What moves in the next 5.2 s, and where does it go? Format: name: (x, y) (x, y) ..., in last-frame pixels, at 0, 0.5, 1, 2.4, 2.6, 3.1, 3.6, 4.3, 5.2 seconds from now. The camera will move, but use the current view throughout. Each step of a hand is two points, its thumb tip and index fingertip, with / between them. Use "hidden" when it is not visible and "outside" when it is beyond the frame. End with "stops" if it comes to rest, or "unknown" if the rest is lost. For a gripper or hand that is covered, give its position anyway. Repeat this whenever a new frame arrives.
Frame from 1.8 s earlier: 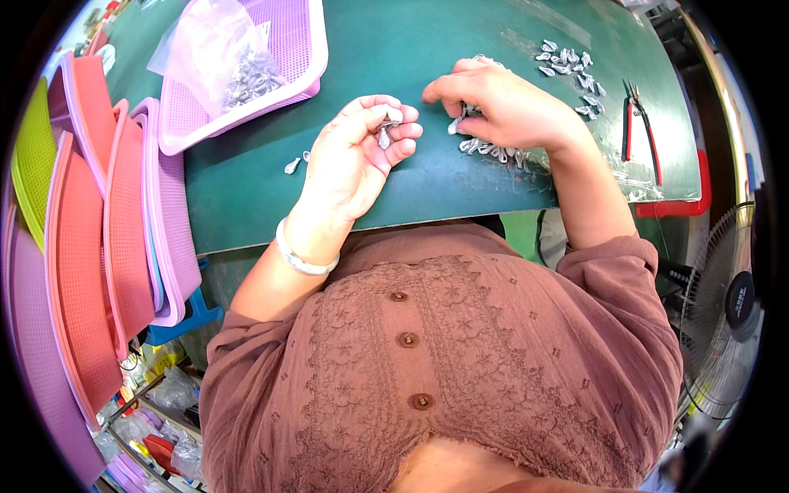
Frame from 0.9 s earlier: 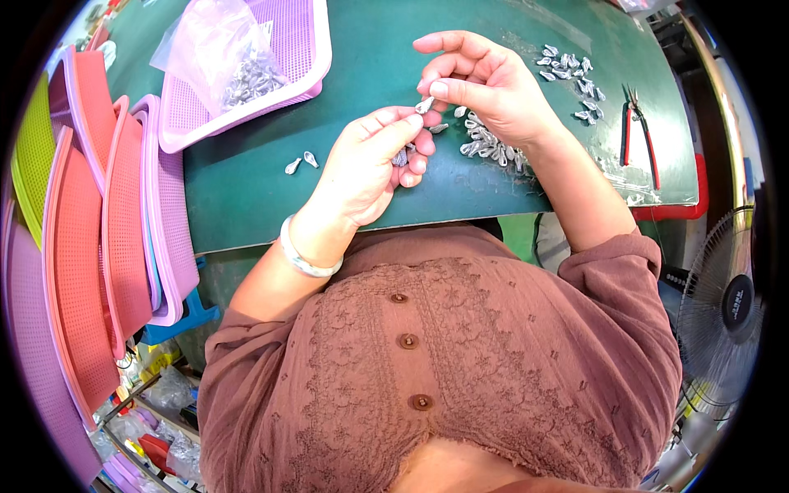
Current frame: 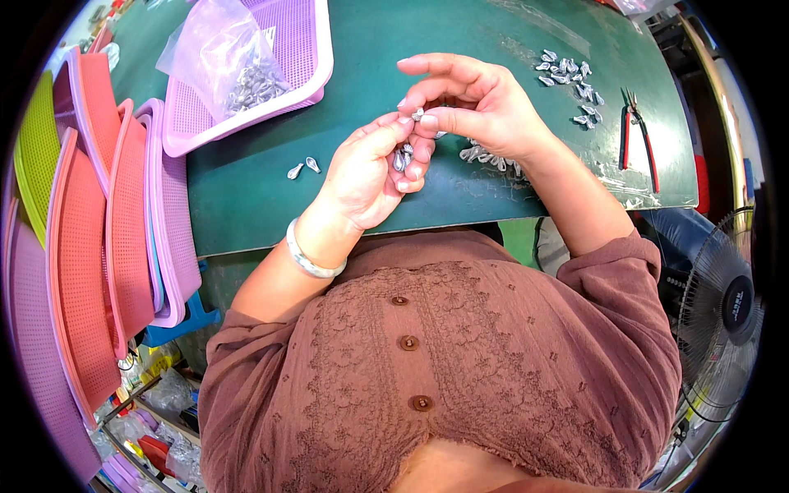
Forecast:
handful of small grey plastic parts: (402, 157) (386, 152) (388, 155) hidden hidden (380, 140) (397, 163) stops
small grey teardrop-shaped part: (440, 133) (440, 133) (440, 133) (440, 133) (440, 133) (440, 133) (419, 126) (413, 117) (416, 116)
left hand: (405, 115)/(423, 128) (396, 110)/(412, 129) (399, 115)/(410, 127) (394, 118)/(396, 105) (393, 119)/(395, 104) (376, 115)/(387, 108) (408, 124)/(418, 132) stops
right hand: (429, 121)/(400, 70) (429, 116)/(401, 63) (429, 108)/(405, 57) (426, 123)/(402, 66) (428, 121)/(403, 66) (450, 127)/(412, 99) (433, 126)/(397, 84) (431, 120)/(405, 67) (430, 118)/(399, 72)

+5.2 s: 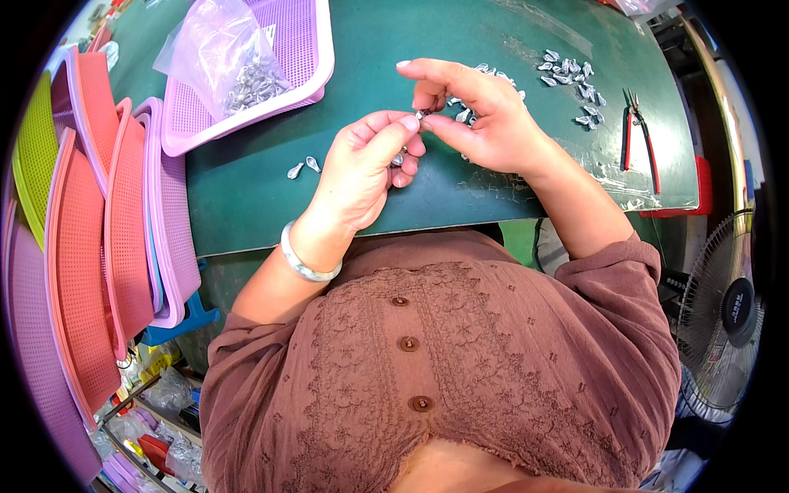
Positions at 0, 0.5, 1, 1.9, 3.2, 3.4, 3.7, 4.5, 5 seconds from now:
handful of small grey plastic parts: (398, 159) (397, 159) (392, 159) (393, 160) (378, 146) (378, 147) hidden hidden hidden
small grey teardrop-shaped part: (419, 116) (422, 115) (416, 115) (421, 116) (422, 137) (423, 137) (416, 135) (415, 131) (415, 126)
left hand: (407, 119)/(419, 127) (409, 119)/(419, 126) (405, 118)/(414, 125) (410, 119)/(420, 130) (416, 137)/(415, 147) (416, 137)/(416, 146) (409, 131)/(415, 140) stops
right hand: (432, 117)/(402, 71) (432, 119)/(401, 73) (428, 120)/(402, 69) (435, 103)/(412, 57) (438, 128)/(398, 79) (434, 127)/(396, 77) stops

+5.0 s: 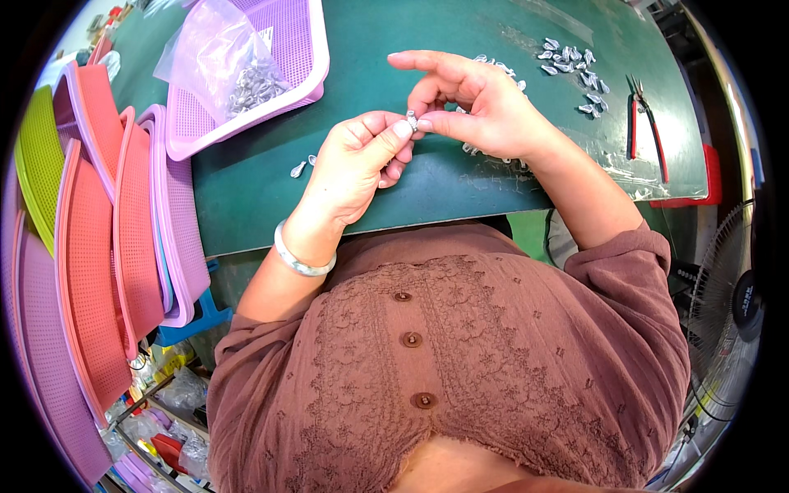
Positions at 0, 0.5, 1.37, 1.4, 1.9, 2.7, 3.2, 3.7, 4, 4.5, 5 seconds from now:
left hand: (406, 120)/(417, 132) (406, 120)/(417, 132) (407, 122)/(412, 124) (407, 122)/(411, 123) (405, 123)/(414, 111) (406, 123)/(408, 127) (404, 121)/(405, 125) (402, 121)/(404, 119) (405, 120)/(407, 115) (394, 112)/(397, 107) (400, 119)/(403, 113)
right hand: (427, 123)/(392, 67) (427, 122)/(393, 63) (429, 124)/(393, 64) (428, 123)/(393, 65) (426, 117)/(393, 71) (424, 114)/(394, 86) (424, 119)/(394, 87) (421, 118)/(392, 69) (423, 118)/(391, 74) (421, 118)/(397, 58) (423, 113)/(398, 54)

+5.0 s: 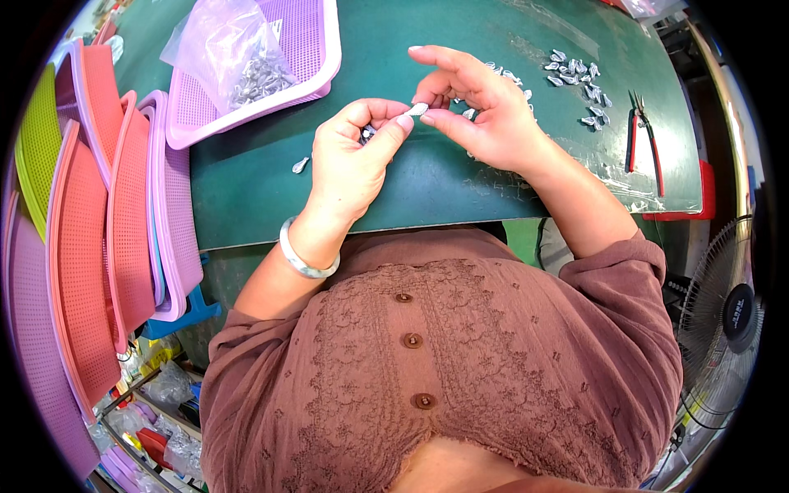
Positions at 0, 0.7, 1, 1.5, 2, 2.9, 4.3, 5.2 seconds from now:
handful of small grey plastic parts: (367, 133) (380, 154) (258, 87) hidden hidden hidden hidden hidden
small grey teardrop-shaped part: (418, 110) (404, 111) (284, 13) hidden hidden hidden hidden hidden
small grey teardrop-shaped part: hidden hidden hidden hidden hidden (418, 111) (386, 124) (386, 127)
left hand: (408, 120)/(411, 114) (392, 119)/(398, 118) (271, 27)/(274, 28) (201, 16)/(197, 21) outside (401, 151)/(408, 136) (395, 126)/(396, 119) (392, 119)/(391, 114)
right hand: (431, 115)/(412, 55) (438, 107)/(420, 50) (463, 78)/(450, 41) (469, 69)/(460, 38) (496, 59)/(480, 42) (428, 107)/(414, 81) (409, 116)/(380, 77) (406, 119)/(381, 84)

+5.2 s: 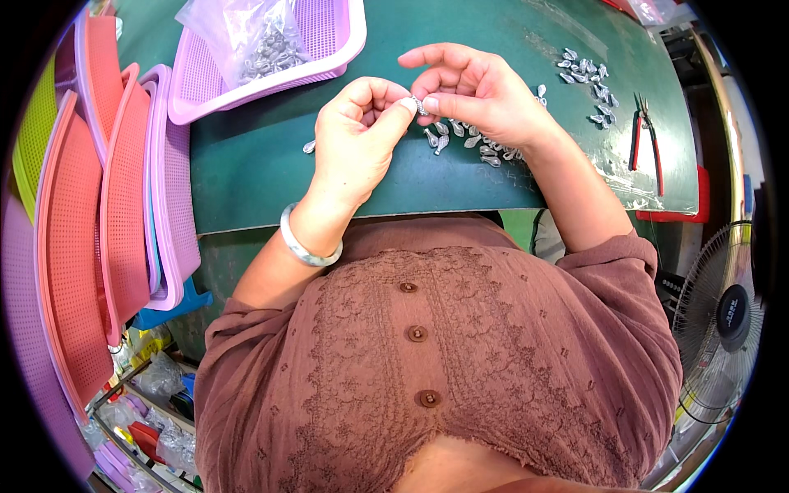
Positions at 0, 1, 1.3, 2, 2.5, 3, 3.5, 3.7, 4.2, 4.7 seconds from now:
small grey teardrop-shaped part: (419, 106) (525, 63) (546, 57) stops
small grey teardrop-shaped part: hidden (439, 125) (438, 97) (437, 91) (432, 91) (423, 94) (412, 99) (386, 112) (386, 118) (387, 124)
small grey teardrop-shaped part: (430, 137) (430, 137) (430, 137) (430, 137) (430, 137) (430, 137) (430, 137) (430, 137) (422, 126) (430, 109)
left hand: (413, 102)/(411, 97) (425, 117)/(426, 110) (422, 100)/(424, 92) (428, 105)/(423, 69) (418, 92)/(422, 84) (405, 91)/(410, 80) (400, 97)/(404, 82) (384, 97)/(391, 85) (404, 117)/(404, 106) (432, 122)/(428, 102)
right hand: (427, 103)/(402, 66) (525, 39)/(519, 22) (456, 87)/(434, 55) (449, 99)/(422, 51) (445, 98)/(423, 46) (444, 97)/(421, 42) (448, 100)/(418, 50) (442, 123)/(412, 76) (436, 126)/(409, 79) (438, 107)/(408, 55)

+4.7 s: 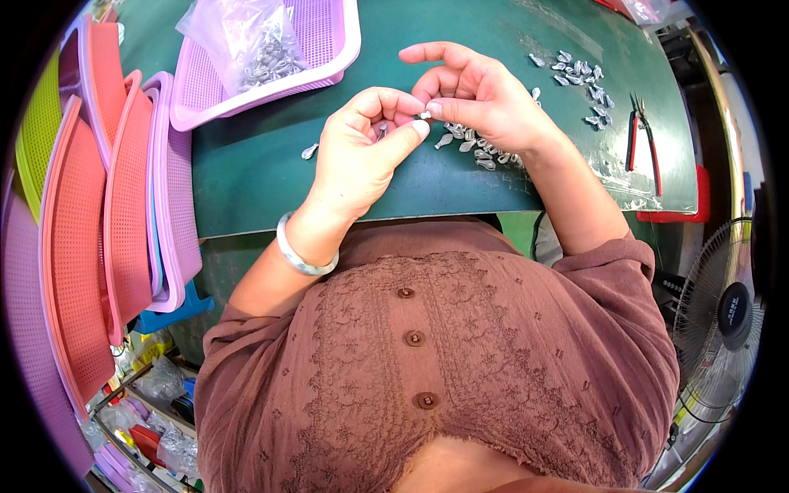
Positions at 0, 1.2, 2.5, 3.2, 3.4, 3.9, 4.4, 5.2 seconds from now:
small grey teardrop-shaped part: (382, 129) hidden hidden (378, 138) (385, 149) (393, 151) (389, 146) hidden
small grey teardrop-shaped part: (424, 115) (414, 107) (409, 104) (383, 130) (391, 143) hidden hidden hidden
small grey teardrop-shaped part: (444, 141) (444, 141) (444, 141) (436, 136) (427, 119) (425, 115) (424, 110) (419, 110)
left hand: (425, 127)/(422, 107) (397, 101)/(401, 99) (393, 103)/(407, 101) (386, 105)/(396, 106) (400, 114)/(408, 120) (410, 111)/(418, 123) (405, 109)/(412, 118) (407, 109)/(409, 103)
right hand: (431, 112)/(402, 62) (423, 113)/(404, 57) (427, 112)/(410, 34) (448, 130)/(409, 97) (441, 125)/(404, 67) (437, 119)/(407, 56) stops

